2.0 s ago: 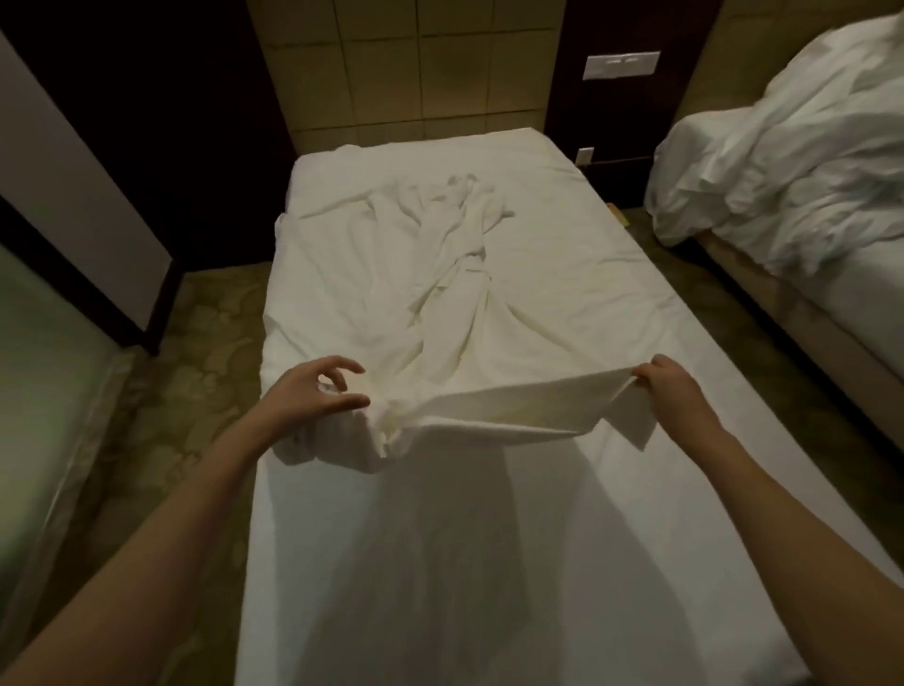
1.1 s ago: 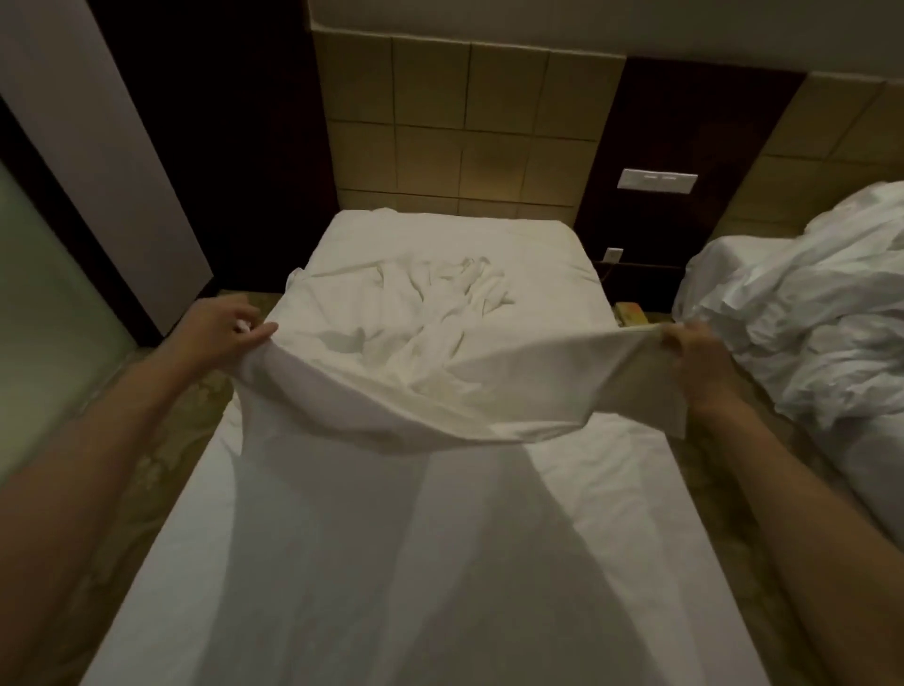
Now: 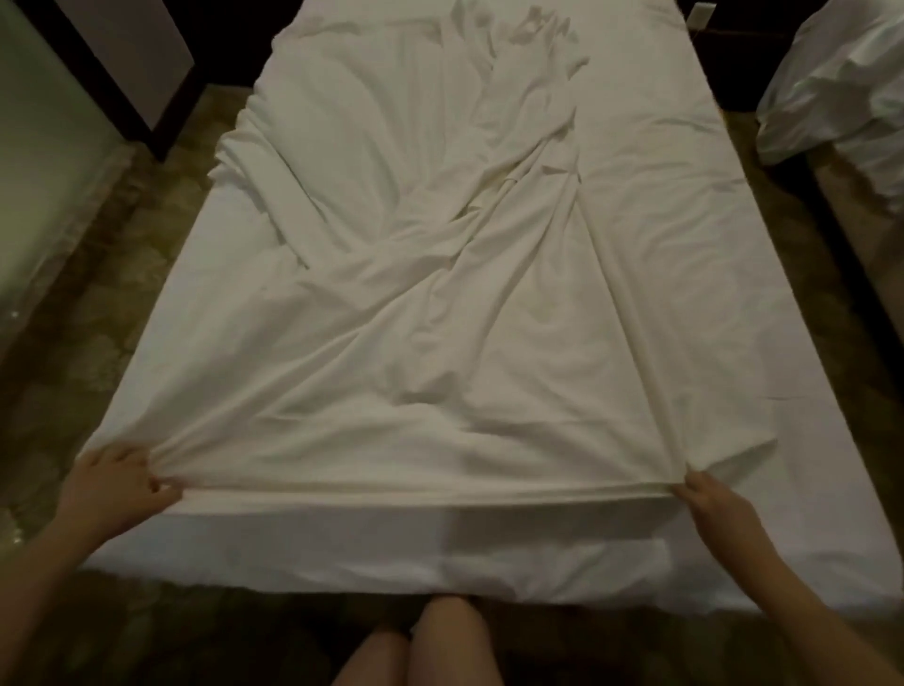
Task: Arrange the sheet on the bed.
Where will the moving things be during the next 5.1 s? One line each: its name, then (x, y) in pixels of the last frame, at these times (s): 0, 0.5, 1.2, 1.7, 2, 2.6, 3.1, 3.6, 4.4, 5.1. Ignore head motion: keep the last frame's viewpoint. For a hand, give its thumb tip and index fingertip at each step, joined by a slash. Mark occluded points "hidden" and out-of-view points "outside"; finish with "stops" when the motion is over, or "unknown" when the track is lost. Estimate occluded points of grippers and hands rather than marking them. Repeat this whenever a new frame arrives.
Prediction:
white bed sheet: (417, 276) (416, 284) (399, 297) (428, 319) (418, 330) (478, 279) stops
left hand: (173, 487)/(161, 485) (361, 470)/(362, 450) (676, 452)/(674, 413) (738, 549)/(734, 467) (752, 534)/(727, 472) (507, 390)/(512, 355) (202, 291)/(230, 252) (43, 190)/(82, 163) (88, 28)/(119, 16) (270, 18)/(290, 18)
right hand: (709, 541)/(688, 511) (696, 537)/(680, 512) (751, 445)/(752, 443) (816, 511)/(830, 525) (821, 515)/(828, 498) (628, 389)/(647, 360) (312, 295)/(353, 269) (136, 218)/(193, 203) (133, 46)/(175, 41) (284, 38)/(309, 40)

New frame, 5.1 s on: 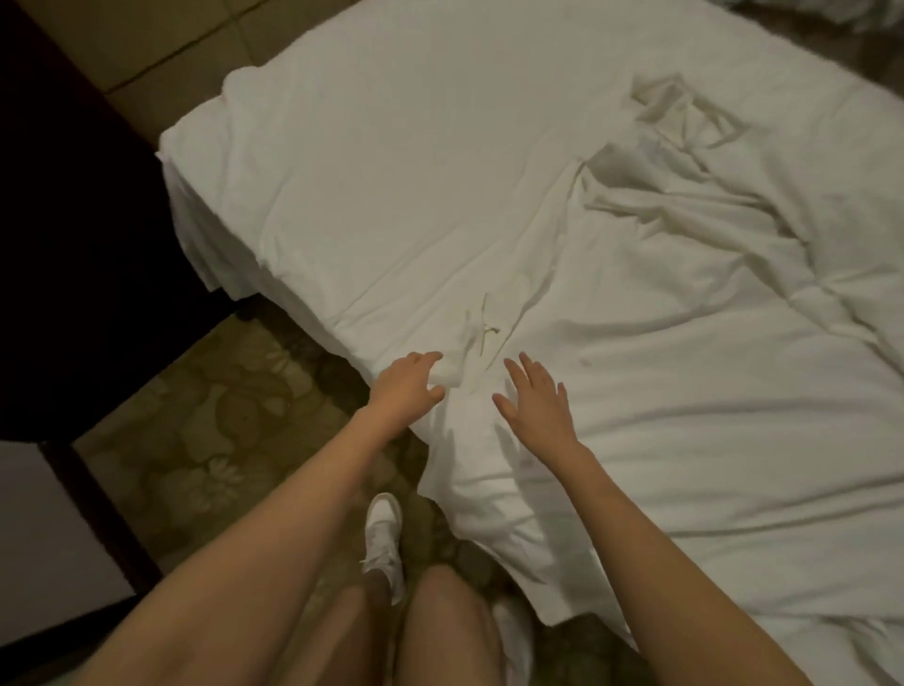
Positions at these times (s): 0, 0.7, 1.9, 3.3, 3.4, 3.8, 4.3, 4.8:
white bed sheet: (720, 389) (714, 392) (660, 377) (653, 363) (662, 352) (657, 315) (637, 310) (582, 303)
left hand: (443, 383)/(438, 350) (412, 338)/(406, 337) (278, 317)/(291, 320) (440, 314)/(428, 296) (450, 319)/(437, 308) (448, 280)/(444, 282) (422, 290)/(408, 312) (349, 266)/(335, 274)
right hand: (497, 392)/(509, 357) (492, 354)/(496, 338) (435, 314)/(441, 321) (480, 295)/(483, 274) (478, 294)/(490, 274) (465, 230)/(490, 229) (456, 255)/(477, 253) (407, 232)/(411, 228)

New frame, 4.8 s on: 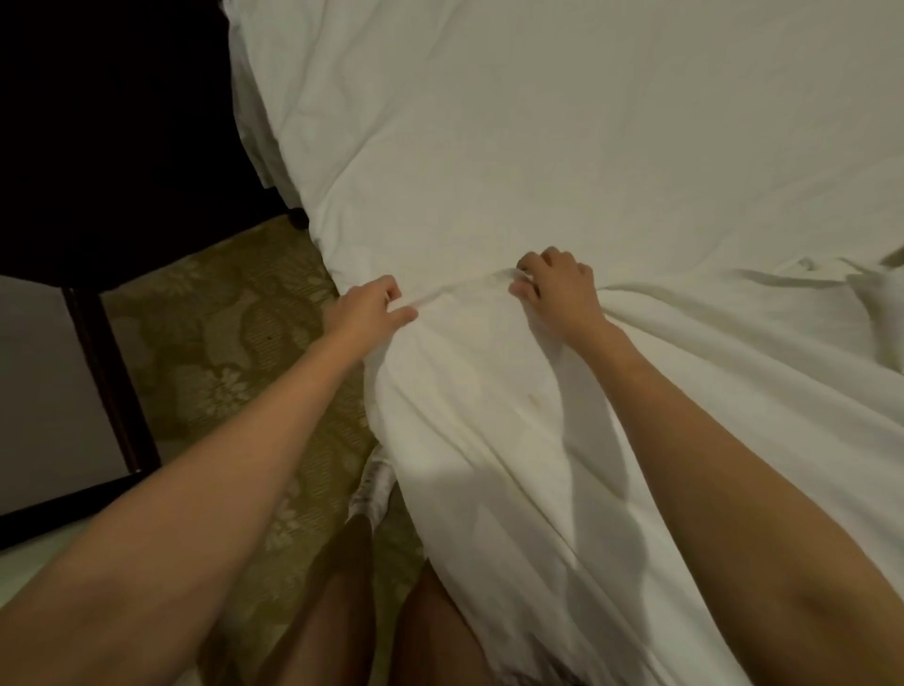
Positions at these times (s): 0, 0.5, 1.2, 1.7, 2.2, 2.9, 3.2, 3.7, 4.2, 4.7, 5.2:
white bed sheet: (692, 424) (827, 570) (827, 570) (830, 607) (830, 599) (801, 586) (897, 640) (850, 616) (796, 596) (815, 595) (833, 614)
left hand: (421, 305)/(400, 305) (685, 362)/(709, 325) outside outside outside outside outside outside outside (853, 488)/(817, 470) (803, 444)/(777, 430)
right hand: (516, 282)/(523, 270) (792, 444)/(843, 407) outside outside outside outside outside outside outside outside (848, 550)/(846, 533)

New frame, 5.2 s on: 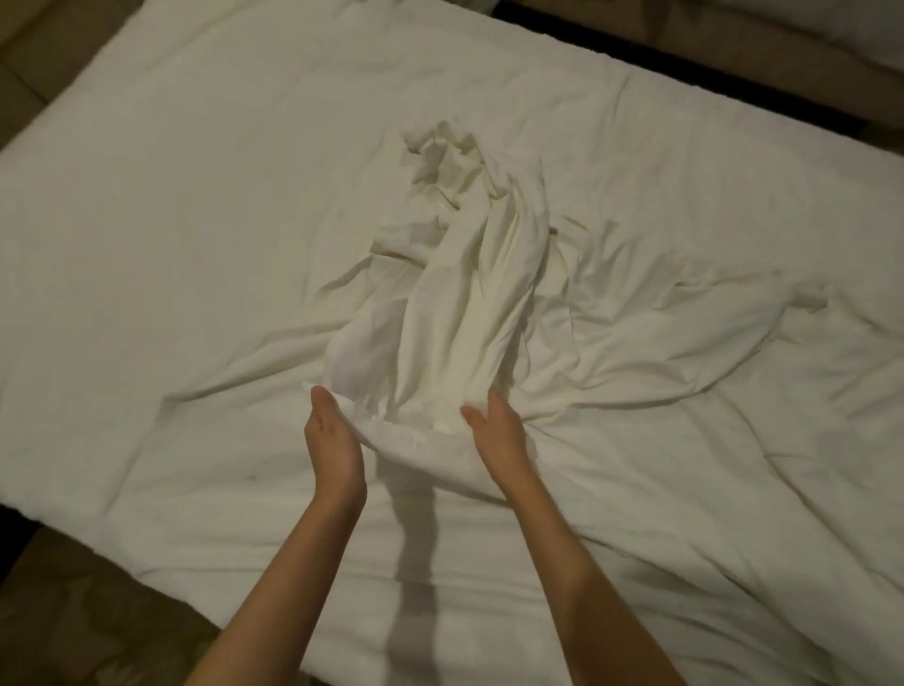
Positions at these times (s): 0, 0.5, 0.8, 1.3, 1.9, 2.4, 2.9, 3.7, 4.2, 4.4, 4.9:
white bed sheet: (544, 438) (464, 492) (398, 536) (461, 494) (428, 422) (409, 414) (377, 435) (307, 476) (247, 573) (221, 584) (276, 557)
left hand: (317, 388)/(341, 381) (127, 481)/(179, 460) (156, 526)/(127, 505) (273, 416)/(292, 417) (230, 496)/(232, 480) (274, 439)/(244, 396) (185, 429)/(187, 409) (129, 515)/(129, 524) (31, 605)/(39, 602) (6, 596)/(14, 594) (50, 595)/(44, 570)
right hand: (461, 406)/(474, 393) (311, 421)/(328, 391) (239, 573)/(232, 600) (308, 537)/(307, 529) (326, 375)/(346, 345) (248, 382)/(260, 364) (226, 404)/(253, 380) (90, 244)/(86, 303) (36, 604)/(56, 572) (18, 605)/(22, 575) (110, 665)/(116, 617)

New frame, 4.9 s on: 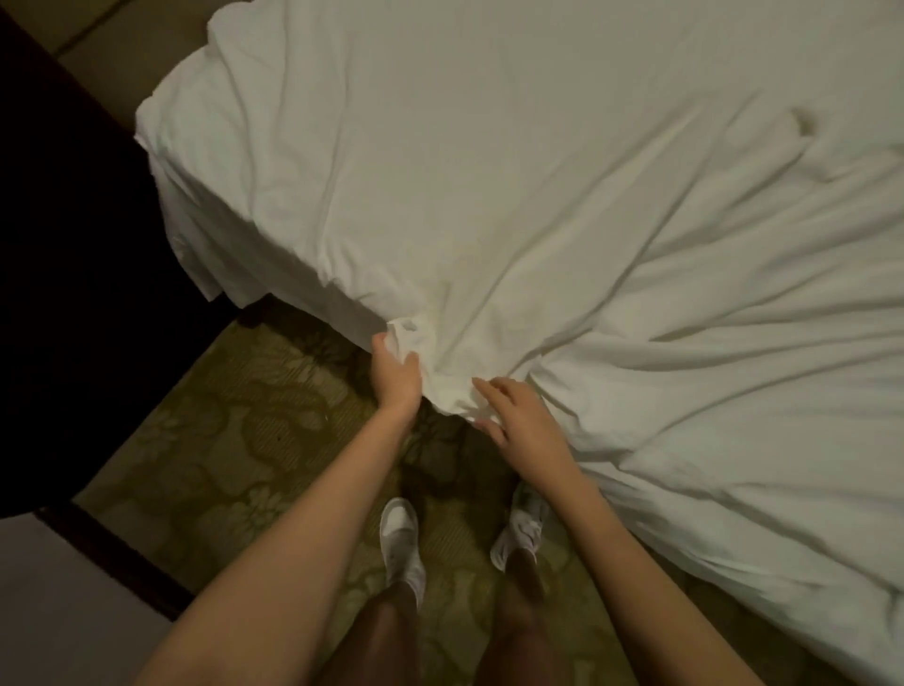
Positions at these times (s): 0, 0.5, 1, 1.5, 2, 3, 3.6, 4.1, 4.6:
white bed sheet: (692, 347) (751, 346) (771, 376) (815, 415) (812, 436) outside outside outside outside
left hand: (409, 356)/(392, 337) (533, 435)/(516, 430) (668, 448)/(624, 437) (701, 505)/(656, 499) (679, 557)/(624, 532) outside outside outside outside
right hand: (479, 422)/(477, 385) (667, 511)/(673, 484) (748, 516)/(757, 497) (795, 558)/(781, 551) (737, 636)/(733, 609) outside outside outside outside

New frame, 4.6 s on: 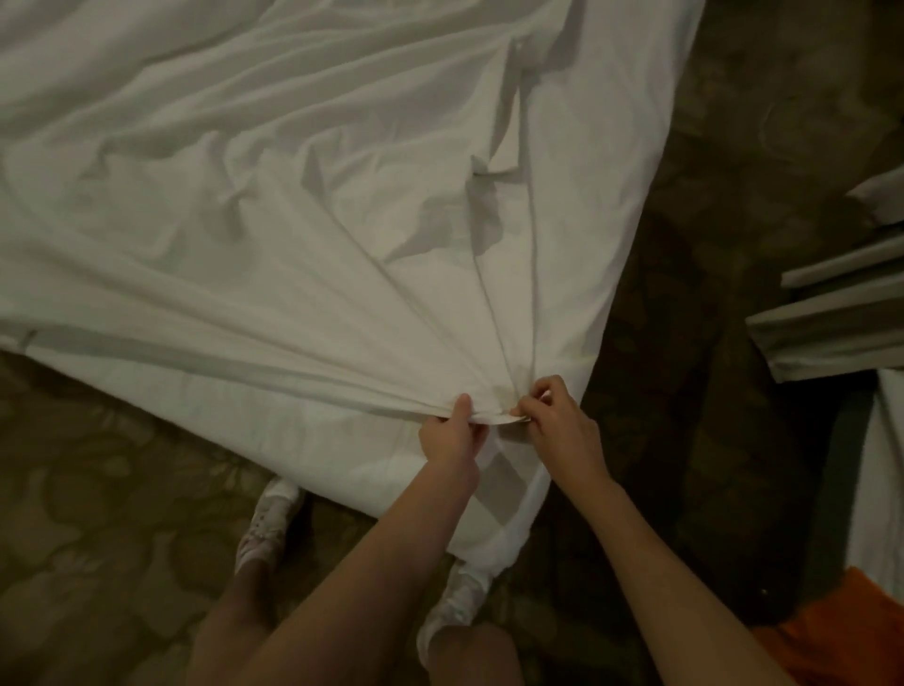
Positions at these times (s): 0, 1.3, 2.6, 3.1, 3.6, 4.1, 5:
white bed sheet: (304, 205) (328, 265) (317, 252) (317, 252) (317, 252) (359, 220) (489, 129)
left hand: (468, 396)/(467, 403) (402, 545)/(419, 537) (503, 401)/(462, 359) (606, 195)/(572, 169) (581, 77)/(559, 52) (571, 44)/(569, 48) (674, 76)/(669, 77)
right hand: (519, 414)/(518, 410) (412, 465)/(430, 461) (594, 368)/(604, 323) (642, 163)/(642, 128) (590, 7)/outside outside/(576, 0) (674, 37)/(676, 43)

